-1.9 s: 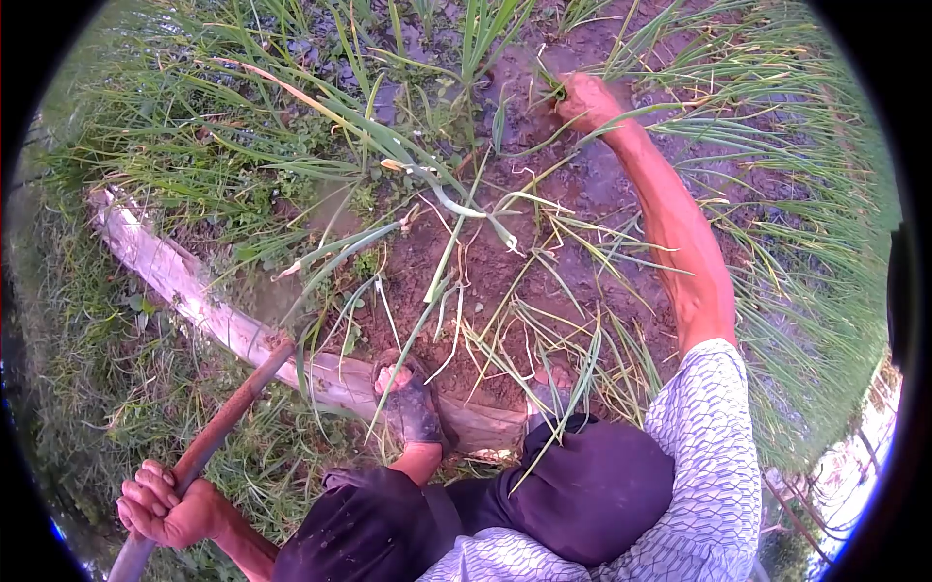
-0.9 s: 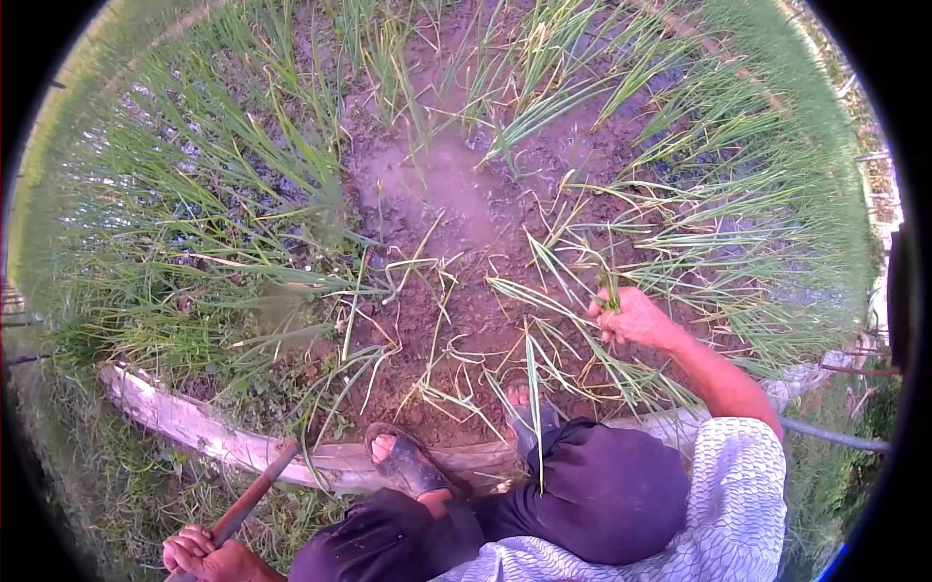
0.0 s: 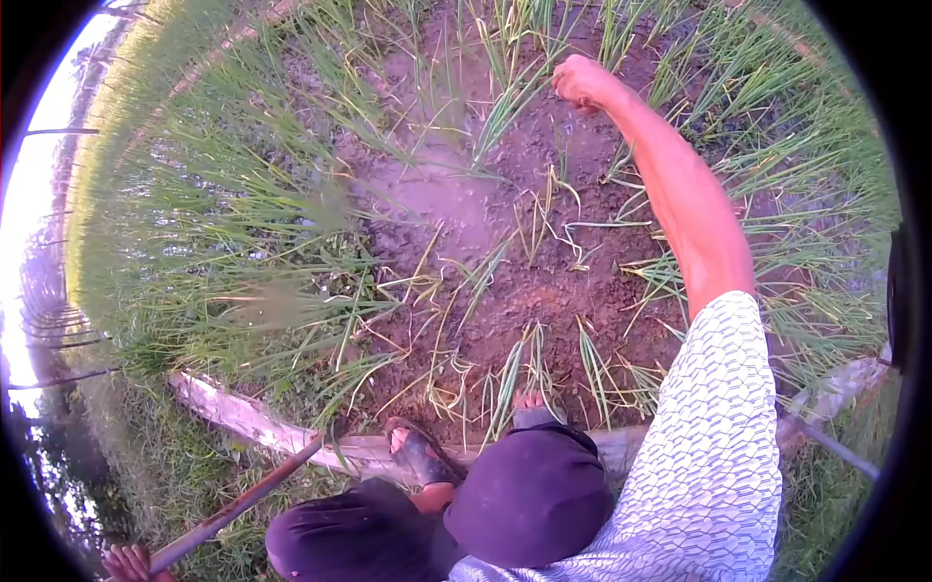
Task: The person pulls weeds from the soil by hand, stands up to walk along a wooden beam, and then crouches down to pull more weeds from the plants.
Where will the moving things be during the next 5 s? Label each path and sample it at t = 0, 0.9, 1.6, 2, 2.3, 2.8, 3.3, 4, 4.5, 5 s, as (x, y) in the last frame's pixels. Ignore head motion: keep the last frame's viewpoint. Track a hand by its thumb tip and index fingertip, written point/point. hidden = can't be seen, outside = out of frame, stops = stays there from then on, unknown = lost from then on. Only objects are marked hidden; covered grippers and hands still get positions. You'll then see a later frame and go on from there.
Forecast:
small bunch of green weeds: (556, 65) hidden (561, 94) (530, 104) (510, 112) (471, 127) (432, 138) (494, 147) (682, 220) hidden
left hand: (110, 564)/(103, 539) (107, 553)/(112, 548) (113, 552)/(122, 558) (110, 562)/(121, 573) (109, 556)/(113, 556) (114, 573)/(117, 564) (103, 561)/(124, 569) (111, 563)/(124, 569) (116, 577)/(122, 575) (121, 579)/(118, 571)
right hand: (567, 92)/(565, 90) (545, 87)/(545, 82) (568, 96)/(563, 93) (528, 120)/(524, 116) (523, 129)/(522, 134) (472, 134)/(467, 127) (434, 134)/(432, 140) (489, 136)/(486, 136) (696, 222)/(695, 218) (809, 388)/(814, 384)

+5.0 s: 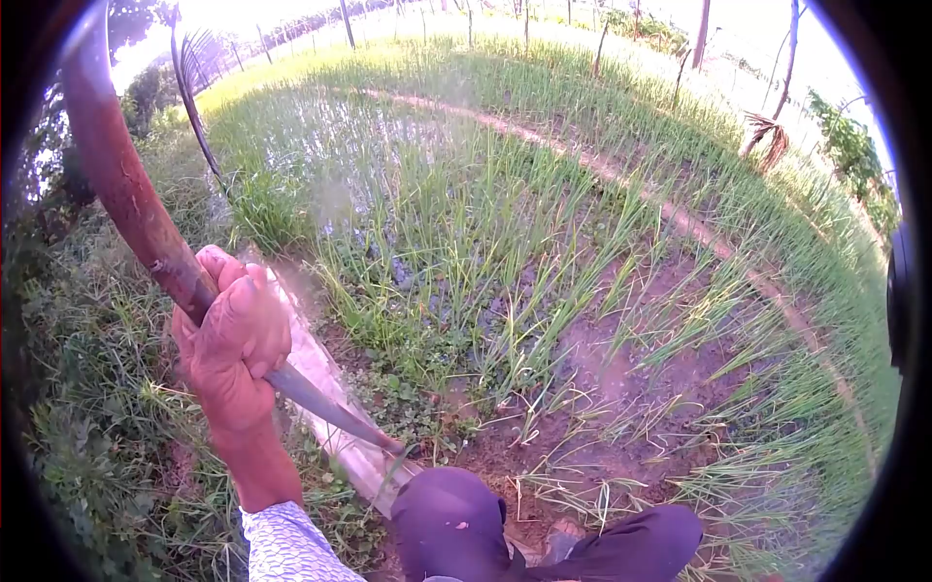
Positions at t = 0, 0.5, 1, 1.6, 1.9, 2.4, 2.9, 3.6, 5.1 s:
left hand: (235, 282)/(230, 270) (233, 278)/(230, 278) (268, 278)/(233, 299) (285, 310)/(250, 304) (155, 250)/(209, 220) unknown
right hand: (754, 576)/(757, 575) (668, 421)/(672, 411) (660, 411)/(655, 407) (782, 549)/(779, 549) unknown

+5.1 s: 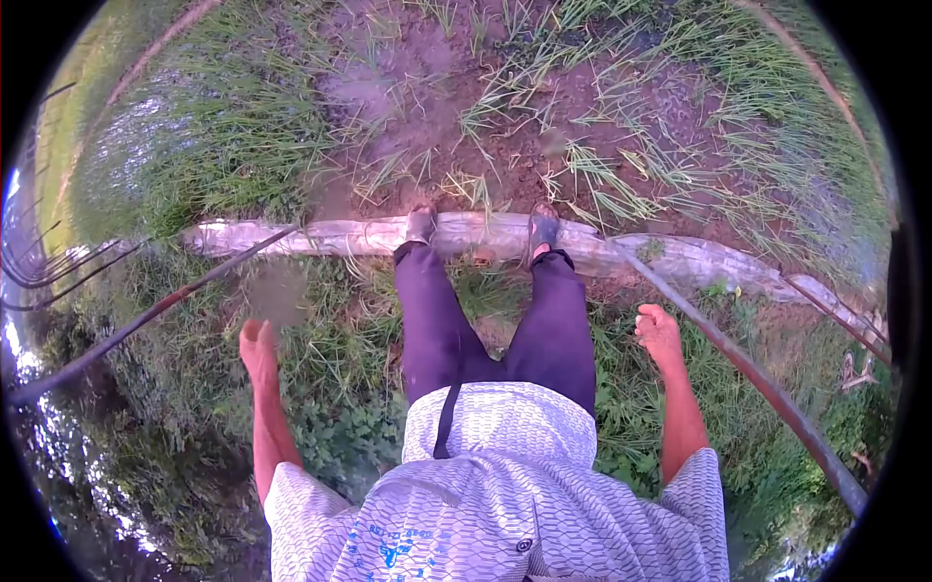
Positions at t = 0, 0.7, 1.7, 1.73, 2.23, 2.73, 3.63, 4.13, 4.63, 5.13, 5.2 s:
left hand: (266, 324)/(255, 317) (404, 287)/(397, 280) (447, 192)/(448, 193) (447, 191)/(448, 193) (444, 193)/(445, 193) (439, 184)/(441, 184) (443, 195)/(444, 195) (438, 205)/(440, 206) stops
right hand: (641, 319)/(640, 309) (623, 266)/(623, 260) (486, 162)/(486, 159) (485, 162)/(485, 160) (466, 164)/(463, 162) (497, 161)/(499, 161) (487, 131)/(487, 130) (483, 100)/(476, 99) (473, 98)/(469, 98) (483, 90)/(484, 90) (489, 96)/(488, 94)

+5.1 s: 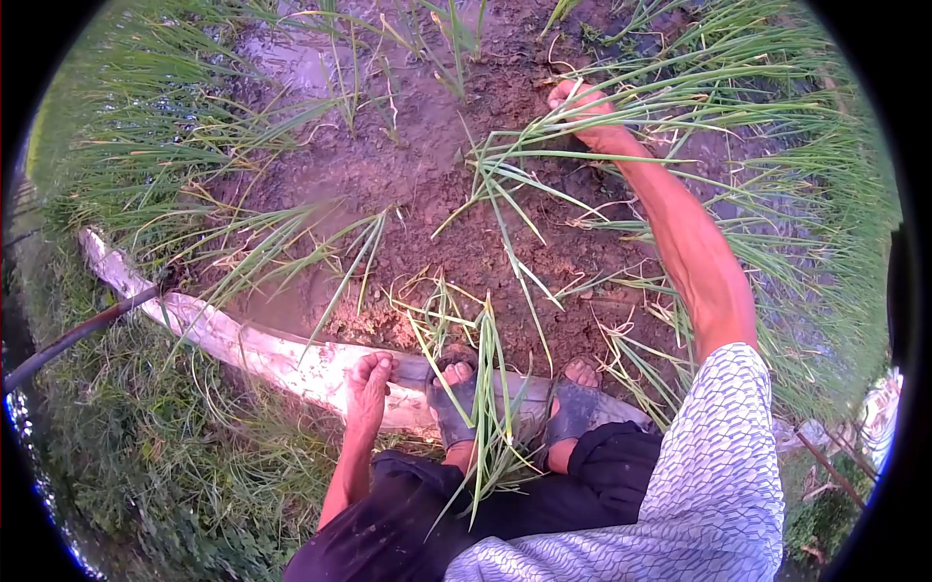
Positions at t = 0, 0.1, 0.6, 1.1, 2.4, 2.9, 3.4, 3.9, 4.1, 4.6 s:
handful of muddy leafy weeds: hidden hidden hidden hidden hidden (634, 71) (624, 82) (613, 77) (620, 76) (624, 82)
left hand: (386, 360)/(389, 358) (386, 360)/(390, 358) (397, 350)/(399, 349) (396, 357)/(398, 355) (349, 435)/(351, 434) (358, 427)/(360, 426) (362, 428)/(363, 426) stops
right hand: (550, 106)/(552, 107) (564, 122)/(561, 118) (618, 140)/(621, 131) (609, 119)/(605, 118) (627, 109)/(627, 108) (631, 93)/(634, 95) (620, 100)/(626, 98) (612, 78)/(617, 75) stops

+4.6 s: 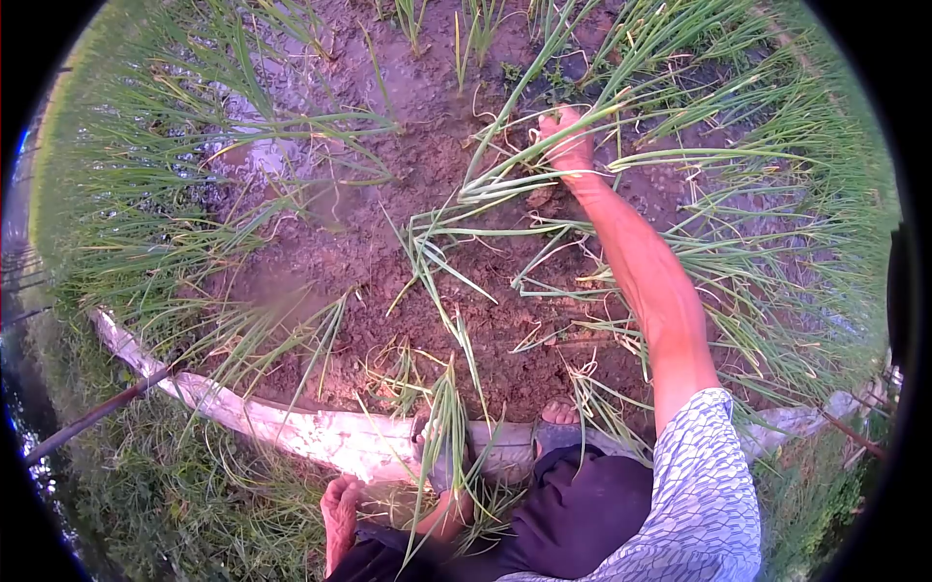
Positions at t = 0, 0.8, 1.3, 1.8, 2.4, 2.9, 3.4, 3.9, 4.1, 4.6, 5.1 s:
handful of muddy leafy weeds: (550, 116) (580, 98) (580, 86) (572, 87) (571, 76) (566, 85) (522, 76) (507, 67) (504, 68) (520, 76) (527, 73)
left hand: (355, 486)/(357, 484) (362, 495)/(365, 491) (364, 497)/(366, 493) stops
right hand: (538, 119)/(547, 114) (587, 108)/(585, 100) (578, 95)/(584, 87) (571, 89)/(573, 91) (562, 80)/(571, 79) (557, 88)/(558, 82) (530, 86)/(528, 70) (500, 79)/(512, 64) (499, 76)/(510, 63) (518, 80)/(520, 62) (517, 77)/(519, 75)

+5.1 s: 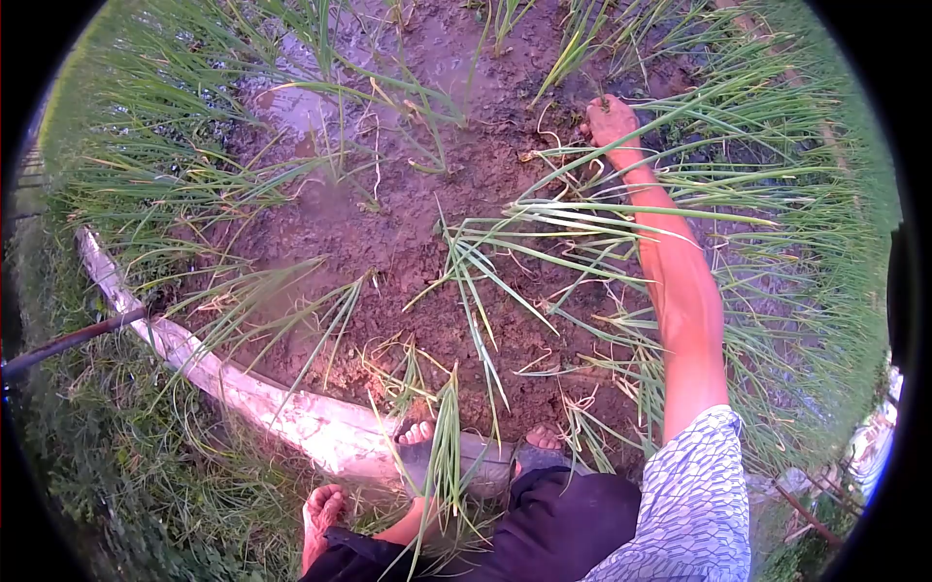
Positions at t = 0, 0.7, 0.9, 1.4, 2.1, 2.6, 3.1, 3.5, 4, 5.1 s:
handful of muddy leafy weeds: (599, 106) (567, 112) (576, 100) (560, 110) (534, 96) (606, 122) (652, 134) (665, 131) (688, 138) hidden
right hand: (588, 107)/(590, 105) (561, 115)/(567, 108) (566, 101)/(574, 98) (562, 114)/(560, 102) (532, 90)/(532, 88) (603, 129)/(608, 114) (645, 142)/(652, 137) (656, 138)/(659, 139) (689, 142)/(689, 143) (687, 177)/(689, 166)

